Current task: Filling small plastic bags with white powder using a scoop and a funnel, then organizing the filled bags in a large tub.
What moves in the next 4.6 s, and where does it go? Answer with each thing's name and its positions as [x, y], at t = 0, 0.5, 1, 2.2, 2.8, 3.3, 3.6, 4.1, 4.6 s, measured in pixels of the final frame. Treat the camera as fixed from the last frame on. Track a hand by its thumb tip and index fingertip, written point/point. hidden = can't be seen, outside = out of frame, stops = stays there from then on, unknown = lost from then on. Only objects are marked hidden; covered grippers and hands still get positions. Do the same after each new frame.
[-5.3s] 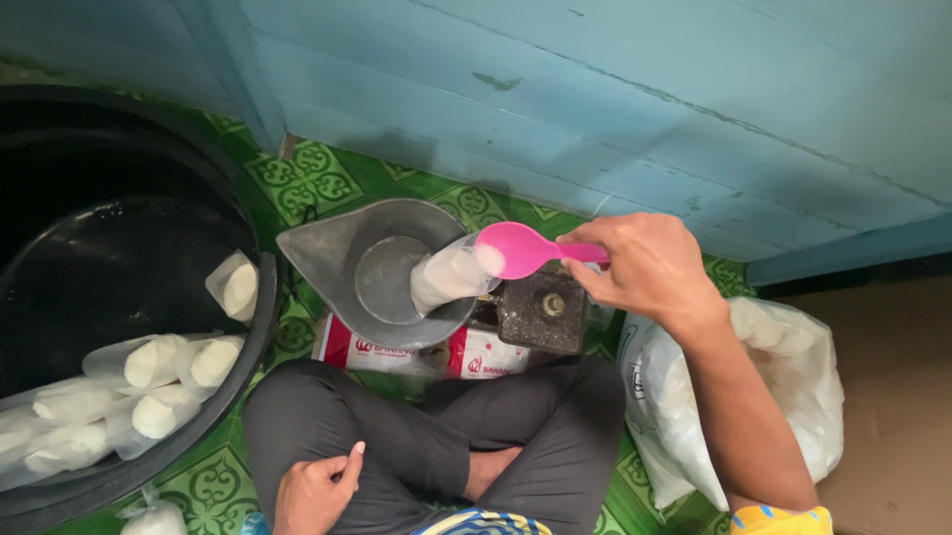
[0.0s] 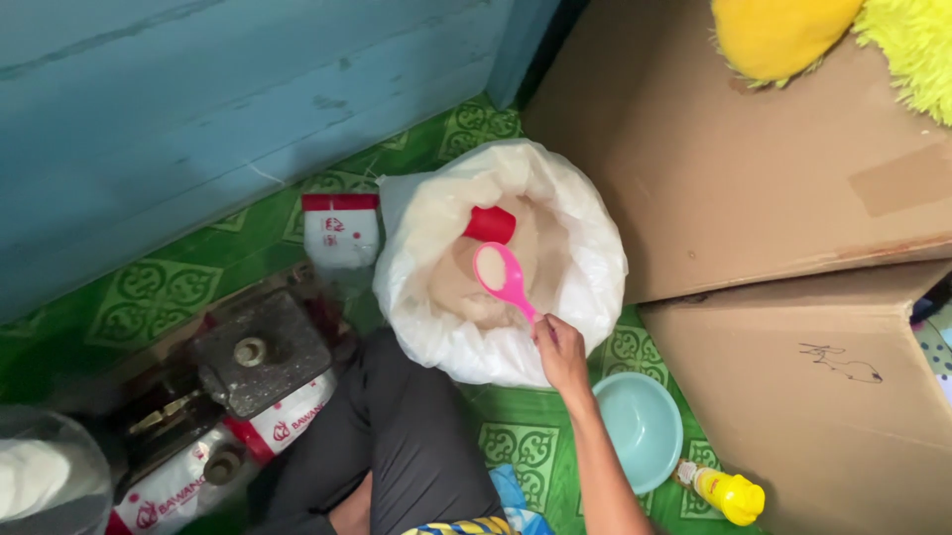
pink plastic spoon: [509, 282] [453, 308] [166, 414] outside outside outside outside outside outside
right hand: [540, 319]/[536, 344] [488, 341]/[496, 349] [239, 415]/[219, 382] outside outside outside outside outside outside

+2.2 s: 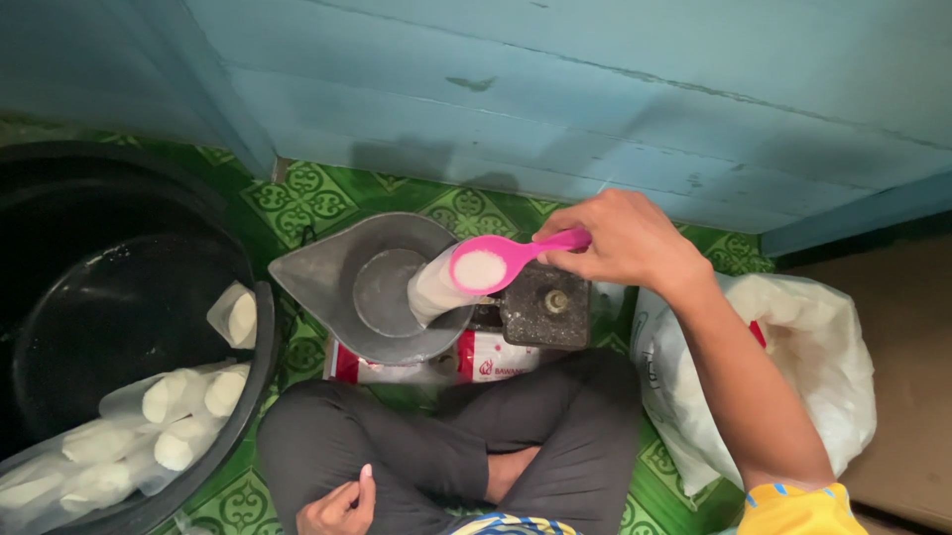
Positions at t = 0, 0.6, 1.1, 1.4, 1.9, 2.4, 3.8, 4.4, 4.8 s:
pink plastic spoon: [516, 256] [514, 255] [515, 254] [515, 255] [515, 256] [505, 261] [544, 268] [525, 274] [499, 279]
right hand: [554, 260]/[552, 240] [554, 259]/[550, 236] [558, 256]/[555, 237] [558, 259]/[555, 238] [555, 263]/[553, 243] [540, 269]/[548, 261] [580, 297]/[586, 274] [558, 302]/[555, 281] [537, 306]/[529, 287]

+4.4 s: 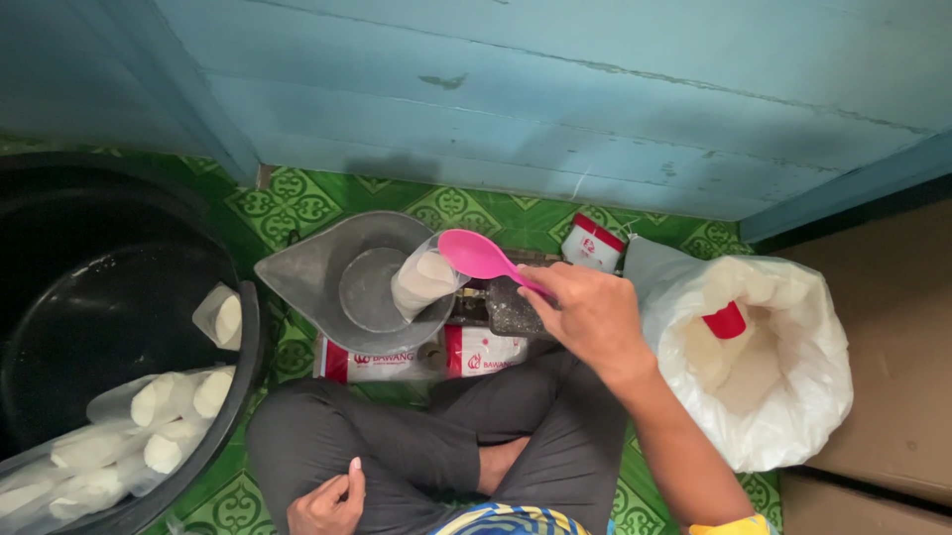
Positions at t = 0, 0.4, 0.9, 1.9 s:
pink plastic spoon: [495, 263] [471, 269] [471, 265] [507, 262]
right hand: [529, 289]/[525, 268] [510, 294]/[502, 276] [511, 292]/[503, 273] [539, 297]/[545, 269]

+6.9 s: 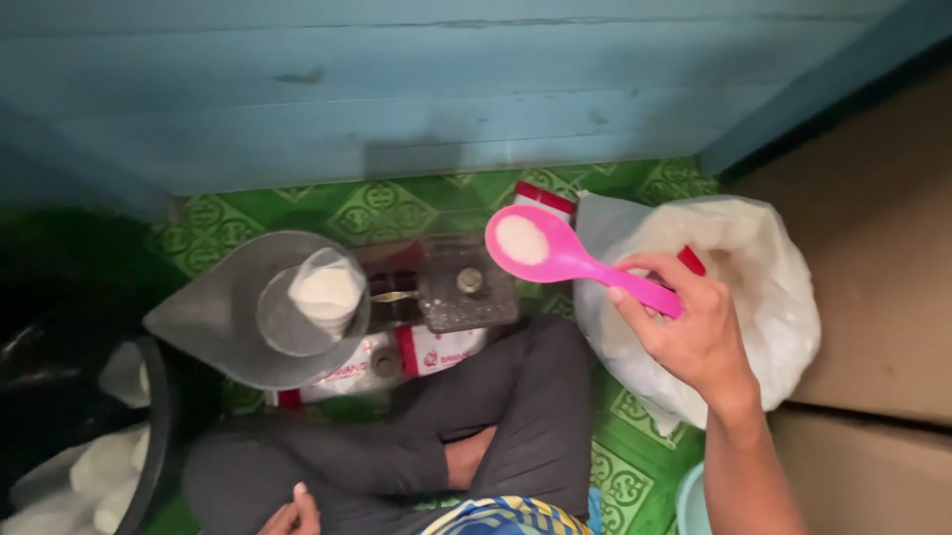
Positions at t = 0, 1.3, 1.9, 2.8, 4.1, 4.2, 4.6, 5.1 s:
pink plastic spoon: [573, 260] [356, 257] [349, 256] [347, 257] [369, 249] stops
right hand: [618, 297]/[624, 271] [399, 265]/[395, 239] [390, 262]/[385, 240] [386, 265]/[383, 242] [417, 258]/[412, 231] stops

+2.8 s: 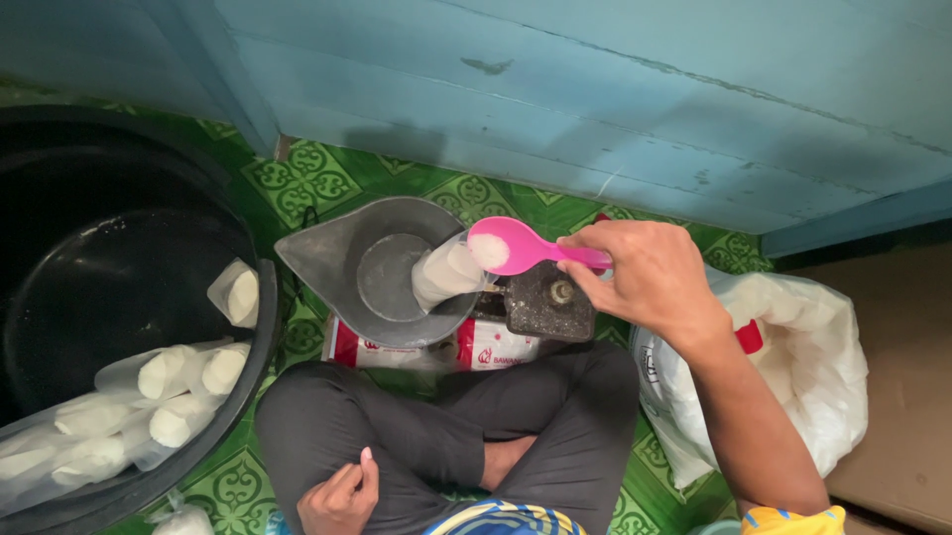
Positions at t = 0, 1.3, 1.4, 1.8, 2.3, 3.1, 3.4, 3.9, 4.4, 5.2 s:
pink plastic spoon: [534, 250] [553, 247] stops
right hand: [573, 266]/[573, 245] [601, 267]/[599, 242] [600, 265]/[599, 242] [599, 267]/[599, 241] [597, 269]/[597, 243] [598, 270]/[598, 244] [596, 271]/[596, 245] [587, 270]/[590, 245] [587, 269]/[589, 247] [600, 270]/[599, 242]

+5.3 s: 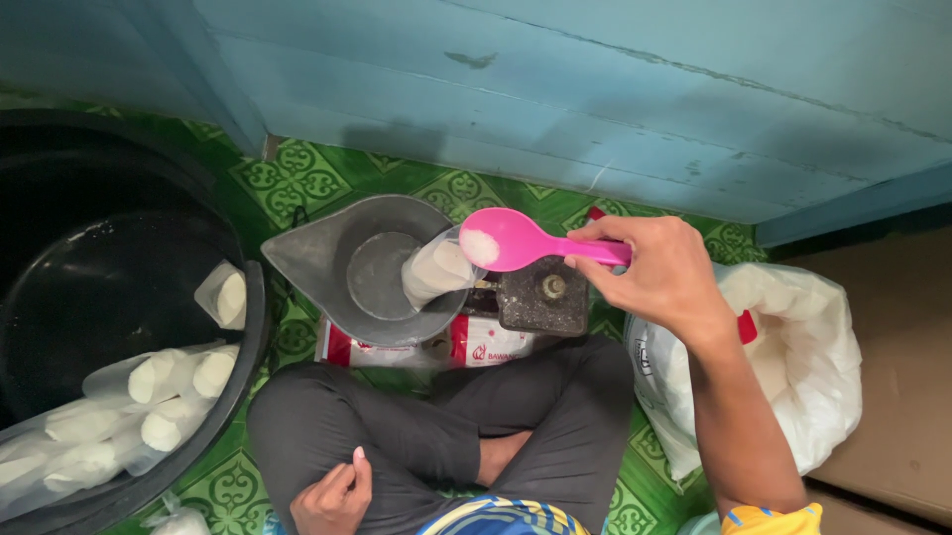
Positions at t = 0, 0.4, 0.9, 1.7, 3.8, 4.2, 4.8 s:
pink plastic spoon: [537, 244] [538, 244] [538, 246] [541, 246] [765, 392] [744, 396] [770, 411]
right hand: [584, 265]/[582, 236] [585, 266]/[582, 238] [585, 267]/[582, 239] [587, 269]/[584, 241] [752, 433]/[758, 417] [735, 428]/[747, 414] [577, 288]/[572, 267]

